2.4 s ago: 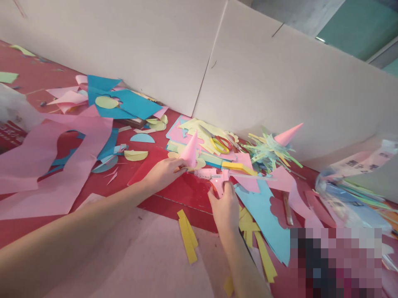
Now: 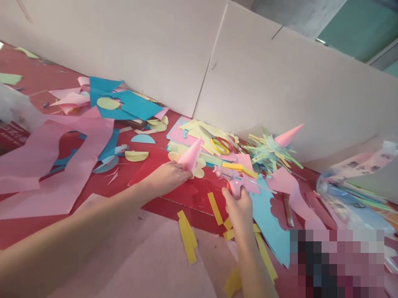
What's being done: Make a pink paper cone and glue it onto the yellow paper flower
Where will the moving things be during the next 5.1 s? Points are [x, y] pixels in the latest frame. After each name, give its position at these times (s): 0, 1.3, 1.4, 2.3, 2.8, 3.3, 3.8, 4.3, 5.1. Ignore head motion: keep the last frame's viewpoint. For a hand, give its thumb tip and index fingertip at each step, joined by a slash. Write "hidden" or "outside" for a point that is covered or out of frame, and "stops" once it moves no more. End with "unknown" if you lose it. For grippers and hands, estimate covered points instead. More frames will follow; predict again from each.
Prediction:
pink hot glue gun: [233, 180] [234, 181] [234, 181] [234, 180] [234, 181] [226, 181] [221, 180] stops
left hand: [186, 177]/[190, 178] [186, 169]/[190, 171] [187, 172]/[192, 176] [186, 171]/[190, 174] [176, 172]/[196, 173] [186, 169]/[189, 172] stops
right hand: [225, 188]/[228, 186] [225, 187]/[229, 187] [225, 187]/[229, 187] [225, 187]/[228, 187] [223, 187]/[228, 185] [221, 190]/[226, 186] [214, 189]/[221, 189] stops

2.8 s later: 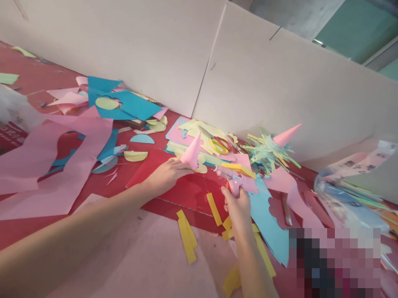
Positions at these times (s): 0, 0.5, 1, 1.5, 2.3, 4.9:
pink hot glue gun: [233, 180] [225, 180] [220, 180] [219, 180] [217, 180] [230, 182]
left hand: [175, 172]/[195, 173] [185, 168]/[188, 172] [185, 169]/[188, 173] [185, 169]/[189, 172] [185, 170]/[189, 173] [183, 183]/[189, 181]
right hand: [222, 186]/[227, 185] [220, 190]/[225, 186] [214, 189]/[221, 188] [213, 188]/[220, 189] [214, 190]/[219, 185] [223, 189]/[228, 185]

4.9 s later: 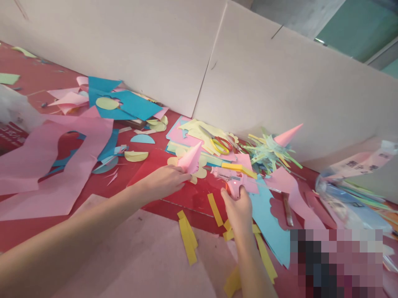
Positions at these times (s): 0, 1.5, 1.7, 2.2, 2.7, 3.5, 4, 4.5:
pink paper cone: [191, 159] [192, 157] [192, 156] [192, 157] [192, 158] [198, 153] [175, 132] [192, 152]
yellow paper flower: [189, 167] [188, 165] [188, 165] [191, 168] [192, 170] [198, 165] [173, 145] [192, 162]
left hand: [183, 183]/[189, 181] [195, 191]/[197, 181] [196, 190]/[197, 179] [189, 159]/[189, 158] [198, 137]/[198, 139] [200, 130]/[203, 132] [183, 112]/[187, 116] [198, 128]/[198, 129]
right hand: [224, 189]/[228, 185] [223, 188]/[228, 185] [224, 189]/[227, 185] [226, 187]/[229, 186] [225, 186]/[231, 189] [226, 185]/[232, 189] stops

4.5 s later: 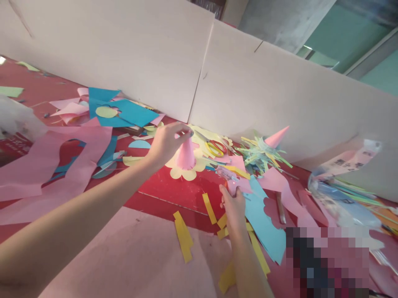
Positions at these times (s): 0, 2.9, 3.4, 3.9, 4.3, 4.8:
left hand: [190, 133]/[190, 134] [180, 176]/[181, 182] [174, 182]/[177, 185] [195, 179]/[191, 182] [204, 181]/[198, 180] [208, 203]/[205, 204]

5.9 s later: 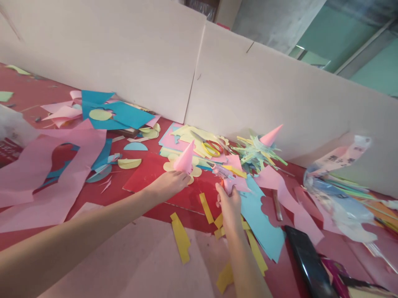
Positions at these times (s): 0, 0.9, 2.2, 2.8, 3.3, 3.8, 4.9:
left hand: [183, 184]/[188, 183] [178, 171]/[181, 169] [174, 175]/[182, 173] [178, 178]/[186, 180] [183, 180]/[186, 179] [180, 177]/[181, 179] [181, 178]/[191, 176]

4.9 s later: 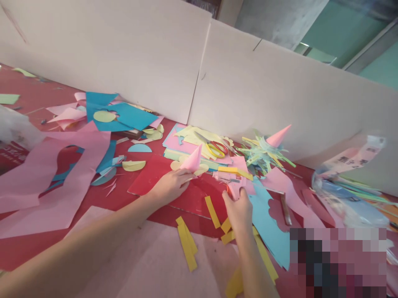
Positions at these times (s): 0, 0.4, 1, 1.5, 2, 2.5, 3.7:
pink hot glue gun: [232, 183] [222, 182] [220, 182] [221, 182] [220, 182] [233, 183] [237, 182]
left hand: [186, 180]/[196, 178] [187, 180]/[196, 177] [187, 179]/[196, 178] [187, 180]/[195, 178] [187, 180]/[196, 178] [191, 185]/[197, 173] [188, 154]/[190, 145]
right hand: [226, 191]/[231, 191] [218, 192]/[224, 189] [217, 192]/[222, 186] [218, 192]/[222, 186] [218, 191]/[222, 187] [228, 191]/[234, 191] [231, 190]/[235, 190]

